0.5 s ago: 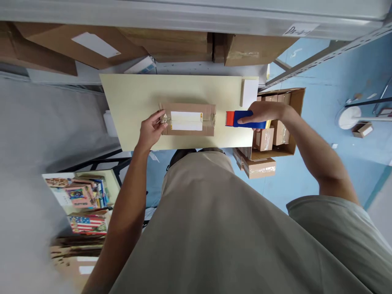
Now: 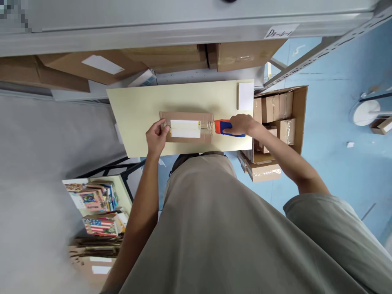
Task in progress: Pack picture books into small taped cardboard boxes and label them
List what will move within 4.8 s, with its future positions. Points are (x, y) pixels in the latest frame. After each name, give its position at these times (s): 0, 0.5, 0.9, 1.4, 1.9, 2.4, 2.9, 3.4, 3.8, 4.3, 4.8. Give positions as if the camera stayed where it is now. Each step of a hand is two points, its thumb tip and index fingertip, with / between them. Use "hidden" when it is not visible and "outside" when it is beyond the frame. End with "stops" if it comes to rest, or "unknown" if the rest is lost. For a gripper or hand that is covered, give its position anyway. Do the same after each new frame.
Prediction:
small cardboard box: (187, 127) (187, 129) (184, 128) (159, 120) (152, 121) (152, 121) (152, 121) (152, 121) (152, 121) (152, 121) (146, 114)
orange and blue tape dispenser: (230, 127) (224, 125) (218, 123) (190, 129) (191, 130) (202, 143) (214, 145) (225, 140) (218, 127) (216, 126) (213, 130)
left hand: (169, 125)/(165, 120) (168, 125)/(166, 124) (168, 127)/(164, 133) (147, 136)/(146, 134) (140, 144)/(136, 136) (169, 163)/(161, 146) (194, 160)/(194, 160) (180, 155)/(181, 157) (173, 137)/(173, 138) (169, 128)/(169, 131) (171, 113)/(165, 112)

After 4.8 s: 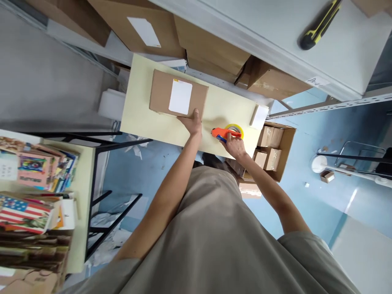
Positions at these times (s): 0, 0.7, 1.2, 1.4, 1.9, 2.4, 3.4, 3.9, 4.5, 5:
small cardboard box: (178, 95) (186, 99) (189, 101) (192, 108) (192, 106) (192, 109) (182, 114) (183, 116) (181, 121) (181, 121)
orange and blue tape dispenser: (227, 134) (233, 140) (220, 119) (208, 127) (201, 137) (236, 126) (237, 127) (226, 114) (237, 30) outside
left hand: (198, 104)/(188, 102) (187, 119)/(179, 115) (184, 121)/(177, 101) (185, 112)/(170, 92) (208, 107)/(190, 88) (210, 119)/(198, 92) (202, 129)/(203, 126) (202, 138)/(205, 132) (222, 55)/(227, 58) (206, 55)/(217, 31)
right hand: (221, 141)/(227, 133) (226, 145)/(231, 141) (218, 127)/(218, 117) (210, 132)/(206, 127) (203, 143)/(199, 139) (231, 133)/(235, 126) (230, 136)/(235, 128) (220, 116)/(220, 116) (233, 53)/(237, 57) outside

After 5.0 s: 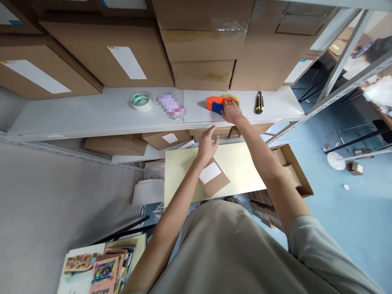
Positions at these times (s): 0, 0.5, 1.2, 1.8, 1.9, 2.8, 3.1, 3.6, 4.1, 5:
small cardboard box: (212, 176) (210, 173) (225, 163) (227, 169) (227, 169) (230, 161) stops
left hand: (217, 136)/(218, 126) (209, 155)/(203, 151) (212, 165)/(209, 169) (222, 170)/(216, 173) (221, 171)/(216, 175) (221, 161)/(219, 153) (239, 159)/(237, 153) (249, 157)/(249, 152) (253, 159)/(254, 155) (255, 152)/(254, 147)
right hand: (222, 110)/(224, 101) (238, 173)/(234, 179) (249, 156)/(240, 165) (233, 164)/(241, 164) (238, 164)/(241, 164) (251, 152)/(252, 142) (252, 153)/(251, 141) (255, 148)/(254, 139) (258, 154)/(255, 154) (260, 130)/(258, 132)

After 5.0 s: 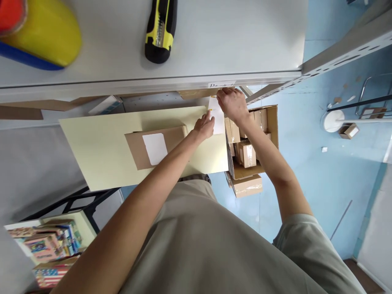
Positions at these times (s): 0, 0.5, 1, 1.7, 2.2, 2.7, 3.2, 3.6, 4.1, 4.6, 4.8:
white label sticker: (216, 113) (215, 112) (240, 103) (116, 161) outside outside outside outside outside outside outside
left hand: (211, 129)/(214, 119) (216, 130)/(215, 113) (220, 132)/(216, 116) (96, 184)/(115, 180) outside outside outside outside outside outside outside
right hand: (218, 95)/(217, 97) (216, 96)/(215, 95) (242, 119)/(238, 118) (126, 152)/(148, 146) outside outside outside outside outside outside outside

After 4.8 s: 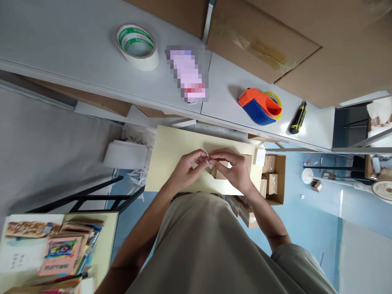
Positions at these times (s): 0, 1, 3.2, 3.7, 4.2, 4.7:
white label sticker: (208, 156) (264, 199) (219, 172) (241, 182) (256, 179) (255, 182)
left hand: (212, 160)/(208, 164) (248, 190)/(243, 193) unknown
right hand: (207, 163)/(207, 158) (251, 200)/(245, 190) (231, 177)/(229, 178) (223, 194)/(219, 194) (254, 180)/(247, 184) (251, 184)/(245, 184)

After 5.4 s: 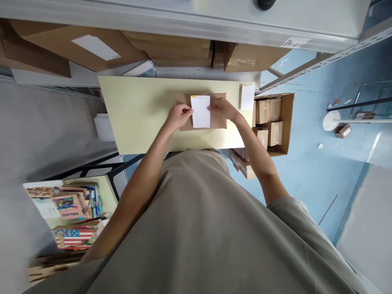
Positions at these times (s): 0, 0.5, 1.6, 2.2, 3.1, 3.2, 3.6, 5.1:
left hand: (192, 111)/(193, 112) (192, 112)/(193, 113) (191, 111)/(191, 112) (200, 121)/(197, 102) (196, 123)/(193, 106) (194, 124)/(192, 106) (192, 124)/(192, 107) (194, 126)/(194, 111)
right hand: (205, 108)/(211, 111) (207, 108)/(210, 112) (208, 109)/(210, 109) (200, 116)/(202, 101) (198, 119)/(201, 105) (198, 117)/(202, 104) (197, 117)/(201, 104) (196, 133)/(198, 116)

